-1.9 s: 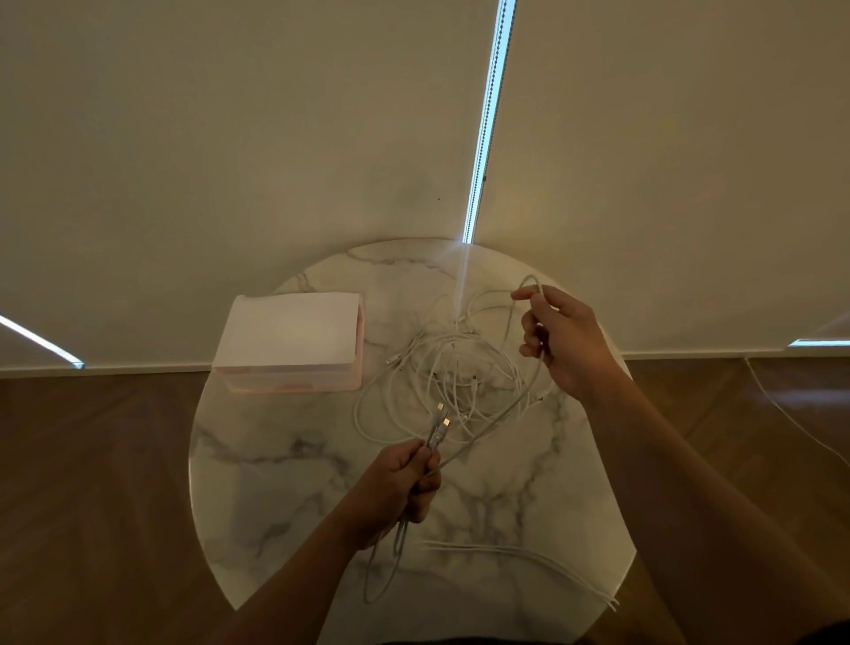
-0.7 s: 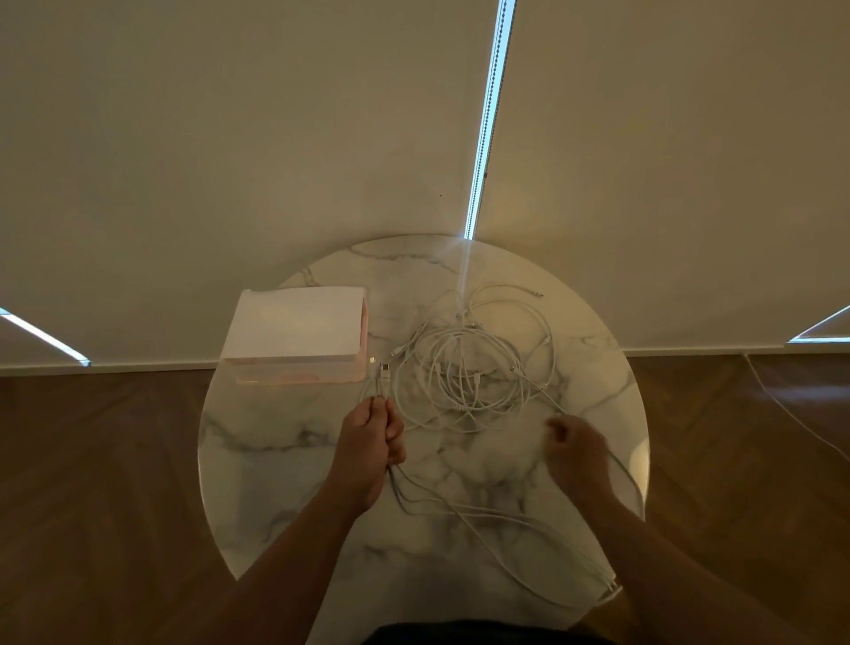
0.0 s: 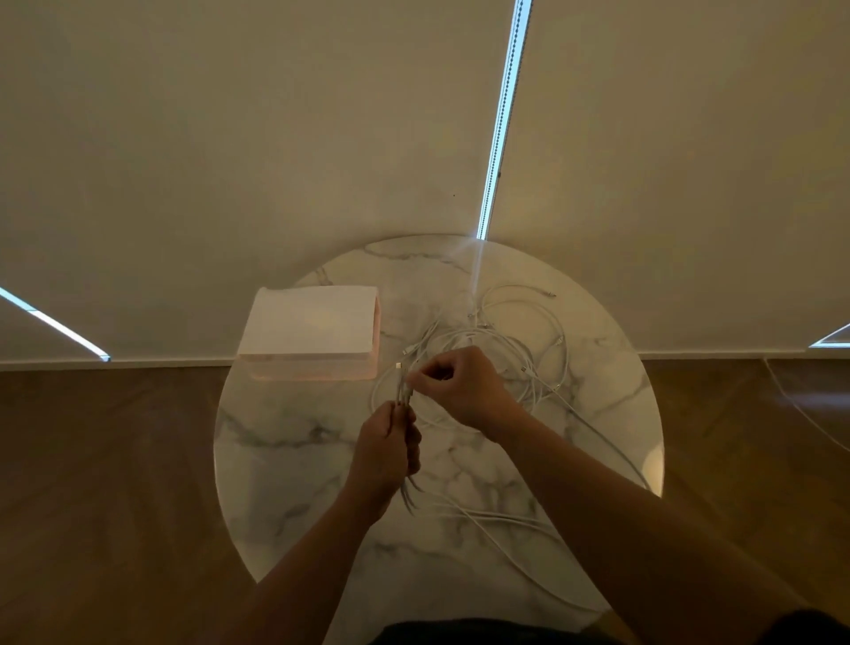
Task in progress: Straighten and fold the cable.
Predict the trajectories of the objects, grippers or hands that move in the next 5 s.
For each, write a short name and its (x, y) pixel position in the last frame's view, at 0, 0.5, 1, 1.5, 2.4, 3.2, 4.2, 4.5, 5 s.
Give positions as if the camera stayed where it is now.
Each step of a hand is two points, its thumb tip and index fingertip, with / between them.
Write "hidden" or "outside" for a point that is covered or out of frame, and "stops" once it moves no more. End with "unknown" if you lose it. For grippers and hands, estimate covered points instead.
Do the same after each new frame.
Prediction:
bunch of white cables: (414, 489) (418, 489) (405, 480) (390, 489) (455, 469) (411, 434) (388, 480) (391, 466) (408, 454)
left hand: (401, 409)/(415, 423) (403, 408)/(425, 424) (334, 391)/(351, 397) (236, 403)/(253, 402) (402, 412)/(412, 432) (276, 371)/(299, 382) (379, 367)/(395, 385) (347, 368)/(363, 375) (302, 372)/(313, 372)
right hand: (407, 373)/(413, 384) (426, 355)/(423, 374) (420, 491)/(443, 520) (493, 526)/(528, 562) (478, 487)/(508, 523) (513, 501)/(518, 514) (404, 501)/(396, 436) (383, 493)/(394, 500) (459, 499)/(483, 518)

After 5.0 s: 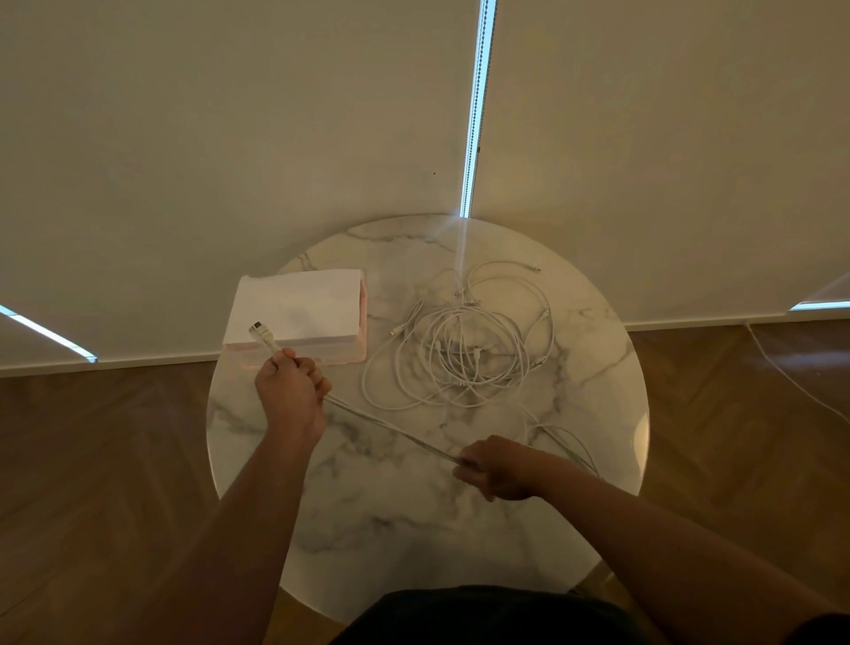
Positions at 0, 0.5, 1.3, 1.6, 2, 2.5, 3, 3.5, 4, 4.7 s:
bunch of white cables: (398, 430) (413, 419) (447, 468) (439, 471) (433, 471) (431, 470) (415, 480) (416, 477) (413, 471) (415, 466)
white charging cable: hidden hidden hidden hidden (461, 345) (460, 348) (477, 378) (495, 399) (507, 428) (503, 430)
left hand: (288, 355)/(299, 355) (278, 362)/(282, 352) (317, 395)/(327, 394) (327, 397)/(336, 394) (347, 400)/(363, 400) (353, 397)/(367, 400) (380, 383)/(398, 389) (392, 372)/(403, 392) (373, 379)/(383, 386) (377, 373)/(392, 382)
right hand: (451, 470)/(475, 487) (490, 457)/(525, 461) (569, 497)/(588, 502) (519, 462)/(518, 453) (466, 383)/(465, 377) (465, 365)/(466, 370) (415, 400)/(418, 402) (404, 400)/(409, 408) (432, 452)/(433, 475) (420, 436)/(424, 465)

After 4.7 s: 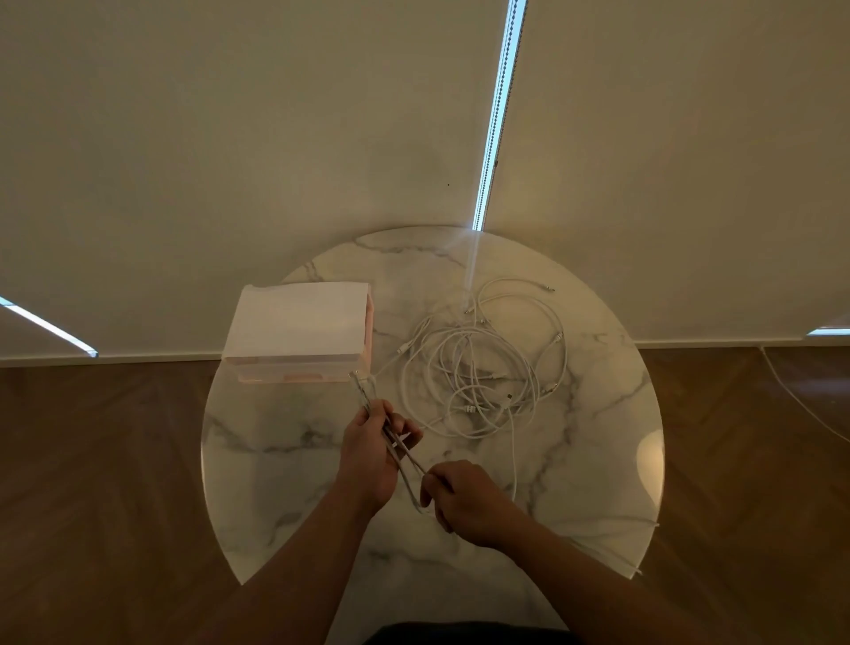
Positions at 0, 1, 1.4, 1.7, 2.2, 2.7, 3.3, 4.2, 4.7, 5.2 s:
bunch of white cables: (417, 505) (436, 510) (433, 507) (433, 520) (446, 536) (447, 526) (447, 504) (450, 514) (452, 512) (450, 523)
white charging cable: (513, 472) (517, 487) (535, 476) (521, 473) (443, 448) (454, 431) (460, 380) (470, 413) (480, 412) (485, 433)
left hand: (381, 402)/(397, 413) (297, 431)/(299, 430) (291, 434)/(289, 430) (298, 412)/(310, 421) (417, 406)/(427, 427) (365, 401)/(376, 420) (355, 387)/(362, 406) (355, 402)/(366, 419) (346, 400)/(357, 417) (360, 408)/(373, 432)
right hand: (424, 473)/(427, 506) (530, 492)/(540, 504) (562, 485)/(567, 497) (534, 477)/(546, 493) (443, 452)/(460, 467) (484, 434)/(499, 448) (506, 363)/(516, 369) (537, 367)/(531, 375) (558, 302)/(537, 293) (581, 419)/(579, 405)

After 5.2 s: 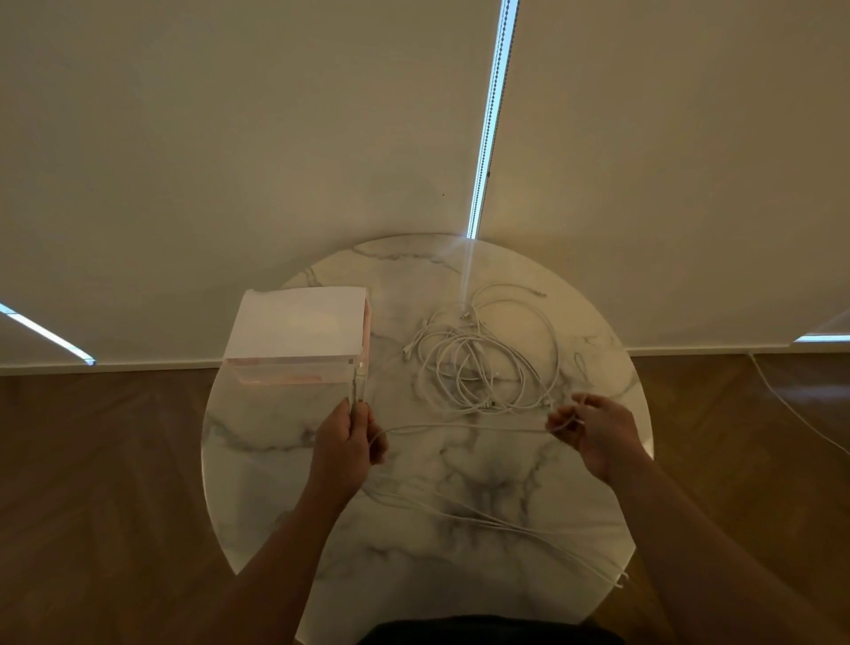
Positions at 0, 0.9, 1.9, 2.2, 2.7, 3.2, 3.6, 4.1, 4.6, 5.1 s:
bunch of white cables: (445, 512) (382, 462) (400, 476) (395, 487) (443, 482) (423, 452) (431, 457) (429, 492) (382, 453) (418, 454)
white charging cable: (478, 427) (605, 464) (604, 457) hidden hidden hidden hidden hidden hidden hidden
left hand: (358, 403)/(370, 425) (336, 371)/(354, 385) (278, 389)/(290, 394) (226, 391)/(239, 398) (426, 433)/(430, 457) (310, 384)/(327, 403) (324, 381)/(339, 403) (328, 356)/(342, 378) (307, 336)/(323, 352) (268, 341)/(284, 349)
right hand: (571, 414)/(568, 401) (352, 477)/(352, 439) (471, 512)/(510, 534) (518, 527)/(552, 547) (448, 485)/(459, 514) (491, 503)/(528, 535) (527, 522)/(539, 542) (523, 495)/(522, 458) (377, 476)/(407, 511) (524, 523)/(556, 533)

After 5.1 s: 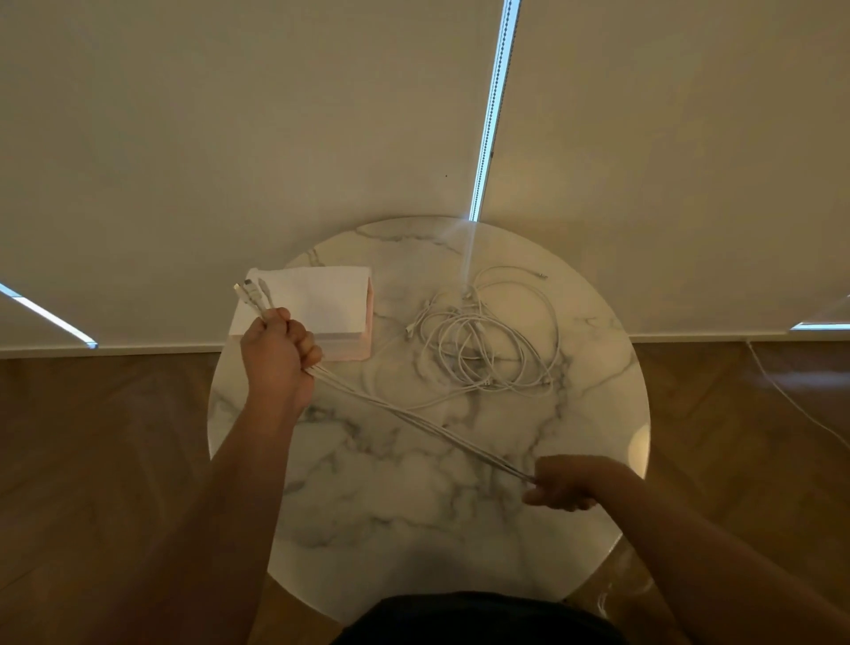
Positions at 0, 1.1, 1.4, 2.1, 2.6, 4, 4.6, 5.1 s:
bunch of white cables: (422, 423) (433, 479) (438, 478) (446, 484) (448, 485) (416, 486) stops
white charging cable: hidden (489, 368) (476, 366) (484, 310) (497, 411) (509, 394) (517, 412) (520, 413)
left hand: (276, 311)/(293, 319) (332, 384)/(359, 390) (341, 385)/(354, 393) (353, 385)/(364, 396) (358, 379)/(369, 392) (362, 366)/(393, 385) (381, 371)/(391, 390) (386, 371)/(400, 387)
right hand: (524, 491)/(555, 499) (495, 381)/(501, 381) (484, 385)/(482, 380) (523, 282)/(502, 291) (526, 452)/(527, 463) (429, 369)/(423, 392) (401, 400)/(397, 425) (405, 401)/(399, 424)

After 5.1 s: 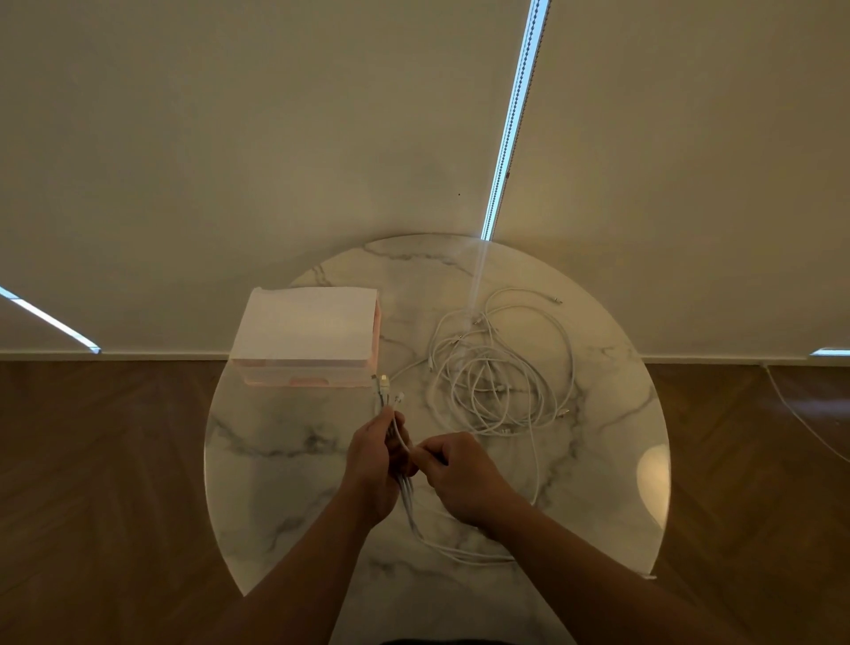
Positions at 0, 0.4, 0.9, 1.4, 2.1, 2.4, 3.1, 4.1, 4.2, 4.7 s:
bunch of white cables: (422, 535) (409, 488) (432, 506) (436, 526) (443, 554) (458, 557) (445, 528) stops
white charging cable: (535, 465) (537, 481) (530, 494) (518, 498) (451, 441) (439, 435) (461, 378) (458, 345) (444, 315) (558, 508)
left hand: (392, 410)/(406, 430) (381, 407)/(394, 420) (347, 411)/(349, 412) (296, 440)/(297, 440) (371, 410)/(386, 432) (410, 407)/(412, 435) (318, 403)/(332, 422) (304, 410)/(319, 426) (306, 411)/(321, 430) (302, 409)/(326, 418)
right hand: (412, 448)/(404, 473) (422, 485)/(417, 517) (465, 528)/(481, 554) (543, 501)/(542, 508) (475, 445)/(471, 456) (445, 435)/(451, 452) (527, 349)/(549, 365) (559, 300)/(566, 309) (544, 324)/(554, 346) (609, 512)/(649, 546)

